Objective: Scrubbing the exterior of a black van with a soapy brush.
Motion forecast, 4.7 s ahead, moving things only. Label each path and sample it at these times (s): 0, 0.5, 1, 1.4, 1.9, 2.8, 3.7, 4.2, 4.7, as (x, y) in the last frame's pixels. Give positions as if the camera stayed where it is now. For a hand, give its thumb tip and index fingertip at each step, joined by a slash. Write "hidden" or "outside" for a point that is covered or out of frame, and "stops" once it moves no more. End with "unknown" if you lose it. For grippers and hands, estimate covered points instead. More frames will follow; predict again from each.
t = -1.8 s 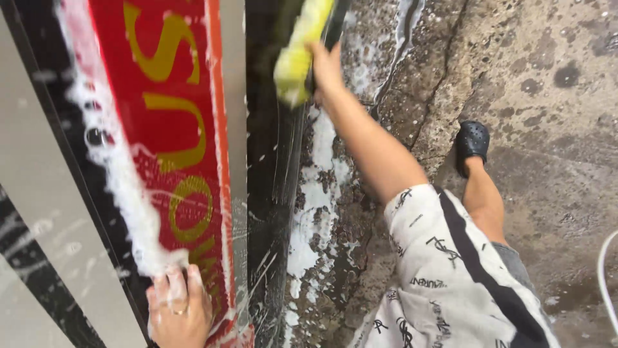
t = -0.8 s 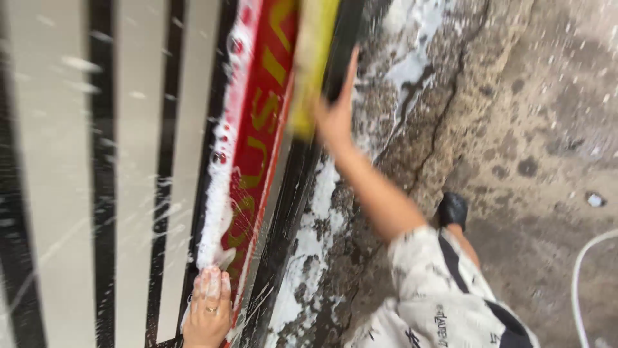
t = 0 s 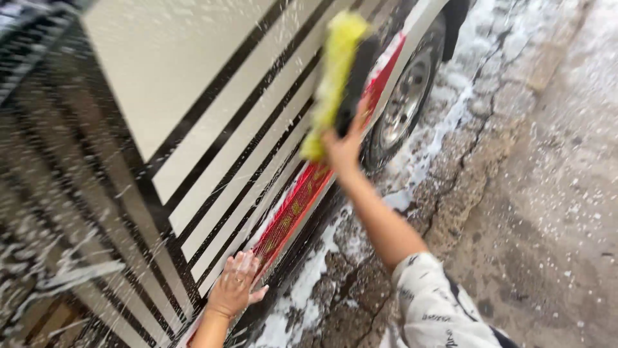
black scrub brush with yellow bristles: (343, 82) (237, 84) outside outside (283, 0) (376, 82) outside outside outside
left hand: (267, 286)/(253, 256) (205, 224)/(132, 206) (228, 148)/(117, 109) (227, 129)/(117, 95) (257, 93)/(153, 35) unknown
right hand: (324, 128)/(364, 99) (302, 116)/(287, 73) outside outside (346, 49)/outside (396, 81)/(402, 63) outside outside outside

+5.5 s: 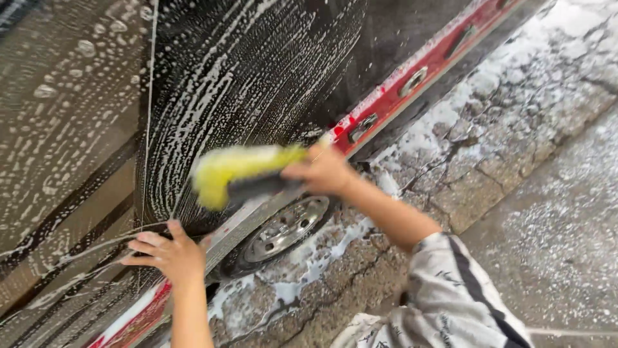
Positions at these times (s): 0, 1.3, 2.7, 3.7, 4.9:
black scrub brush with yellow bristles: (251, 176) (388, 149) (287, 249) (229, 276) (299, 235)
left hand: (210, 233)/(165, 223) (280, 200)/(287, 178) unknown
right hand: (302, 180)/(290, 173) (375, 163)/(388, 168) (286, 249)/(294, 257) (246, 281)/(235, 277) (288, 256)/(306, 245)

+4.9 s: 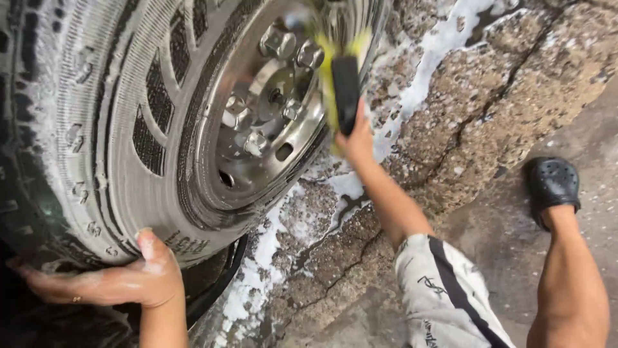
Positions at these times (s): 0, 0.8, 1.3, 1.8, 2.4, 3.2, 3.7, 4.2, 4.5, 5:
black scrub brush with yellow bristles: (343, 85) (301, 170) (286, 191) outside (416, 171) hidden hidden hidden hidden hidden
left hand: (152, 229)/(39, 272) (167, 222)/(67, 254) (182, 214)/(102, 249) (164, 223)/(73, 255) (173, 202)/(151, 218) unknown
right hand: (337, 134)/(363, 99) (301, 195)/(325, 163) (289, 217)/(312, 177) (356, 32)/(407, 1) (420, 198)/(447, 152) unknown

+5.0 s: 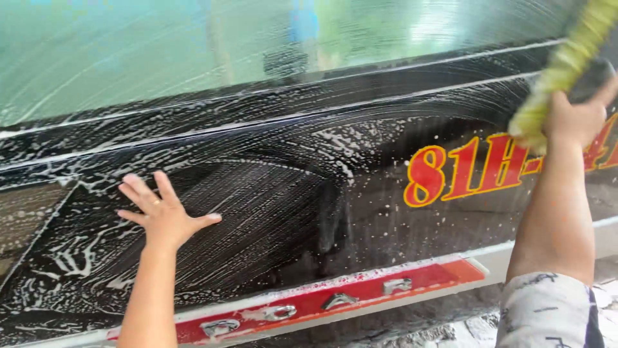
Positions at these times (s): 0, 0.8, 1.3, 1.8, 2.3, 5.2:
black scrub brush with yellow bristles: (575, 68) (262, 257) (461, 244) (227, 302) (260, 343) (482, 309)
left hand: (221, 219)/(156, 171) (203, 205)/(165, 173) (208, 245)/(184, 200) (205, 259)/(196, 223) (254, 308)/(269, 291) unknown
right hand: (558, 104)/(613, 76) (300, 272)/(278, 263) (432, 259)/(469, 269) (241, 325)/(260, 326) (241, 347)/outside (460, 309)/(487, 324)

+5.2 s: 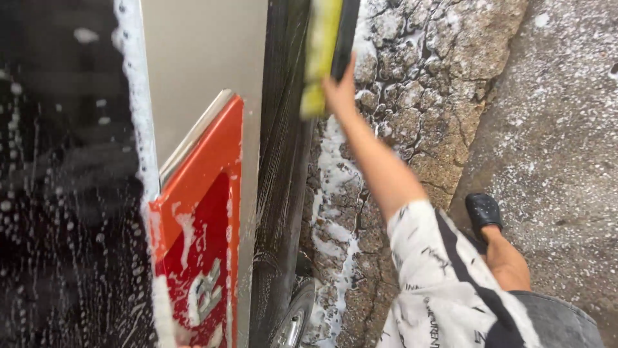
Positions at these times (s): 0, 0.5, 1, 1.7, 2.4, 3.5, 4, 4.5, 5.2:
black scrub brush with yellow bristles: (330, 46) (213, 288) hidden hidden hidden hidden (189, 50) outside outside
right hand: (318, 86)/(352, 54) (266, 274)/(249, 263) unknown

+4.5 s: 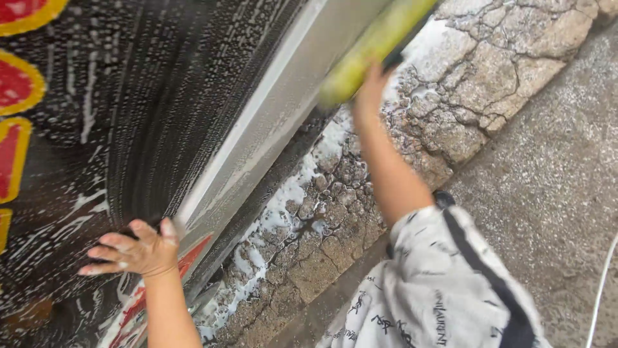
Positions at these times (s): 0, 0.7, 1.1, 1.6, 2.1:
black scrub brush with yellow bristles: (383, 45) (382, 56) (371, 65) outside outside
left hand: (164, 223)/(133, 222) (226, 168)/(220, 140) (220, 171)/(217, 152) (245, 145)/(245, 117) (278, 82)/(260, 37)
right hand: (369, 65)/(393, 68) (385, 53)/(376, 55) (383, 60)/(370, 63) outside outside

